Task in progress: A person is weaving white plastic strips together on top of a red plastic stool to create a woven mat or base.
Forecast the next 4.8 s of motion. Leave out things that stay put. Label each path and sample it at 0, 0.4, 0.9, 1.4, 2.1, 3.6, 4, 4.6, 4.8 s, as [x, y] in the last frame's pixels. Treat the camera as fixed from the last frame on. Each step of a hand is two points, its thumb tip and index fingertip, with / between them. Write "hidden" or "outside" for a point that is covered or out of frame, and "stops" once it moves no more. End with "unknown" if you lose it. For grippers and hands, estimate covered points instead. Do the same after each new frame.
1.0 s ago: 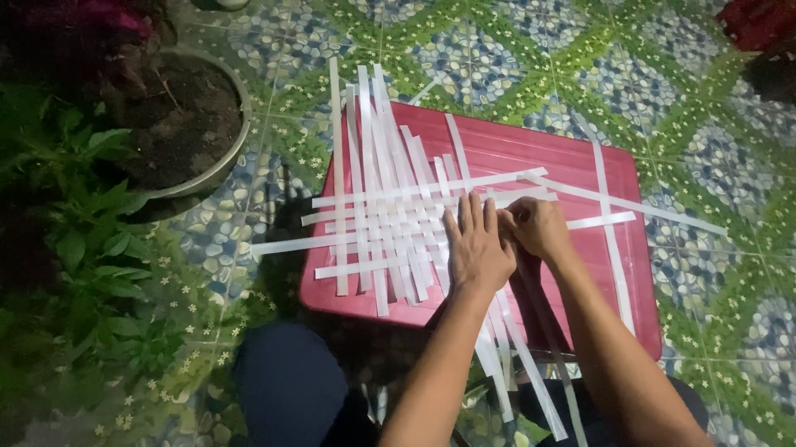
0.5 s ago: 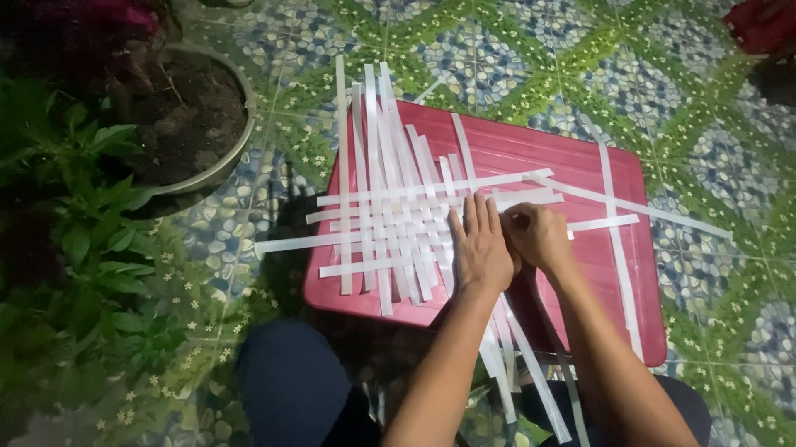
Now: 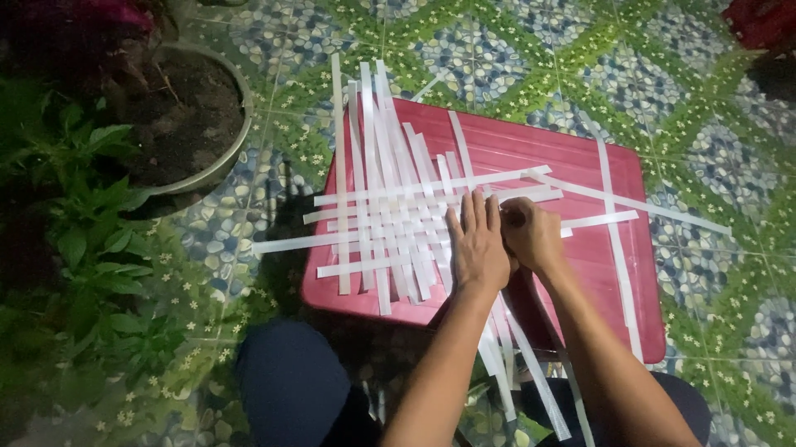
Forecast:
white plastic strip: [553, 330] [553, 328] [548, 317] [550, 314] [548, 308] hidden hidden [546, 289] [554, 310]
left hand: [492, 240]/[491, 196] [491, 236]/[486, 197] [489, 240]/[483, 214] [499, 246]/[485, 203] [510, 245]/[486, 198] unknown
right hand: [502, 217]/[503, 206] [499, 220]/[506, 205] [488, 185]/[484, 163] [493, 186]/[487, 171] [509, 186]/[501, 165] [210, 313]/[189, 303] [219, 286]/[198, 265] [555, 273]/[561, 250] [565, 349]/[569, 337]

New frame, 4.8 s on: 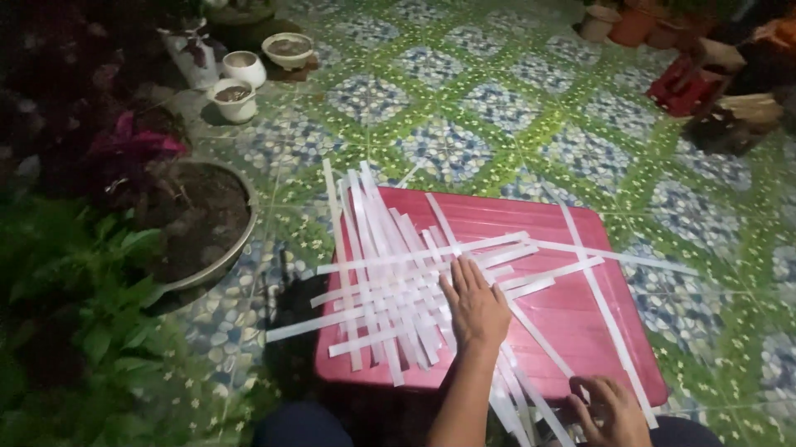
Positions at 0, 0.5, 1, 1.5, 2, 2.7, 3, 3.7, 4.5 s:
white plastic strip: [555, 356] [524, 345] [511, 332] [510, 341] [503, 325] [502, 318] [495, 312] stops
left hand: [499, 284]/[471, 258] [501, 286]/[471, 260] [508, 289]/[483, 260] [511, 295]/[487, 262] [438, 273]/[404, 245] [433, 296]/[408, 268] [431, 295]/[407, 267] [428, 292]/[405, 263] [426, 291]/[402, 262]
right hand: [573, 393]/[574, 381] [535, 381]/[535, 368] [517, 361]/[514, 350] [512, 360]/[510, 349] [496, 334]/[502, 326] [463, 289]/[484, 284] [462, 287]/[479, 276] [466, 286]/[464, 282] [445, 305]/[454, 282]

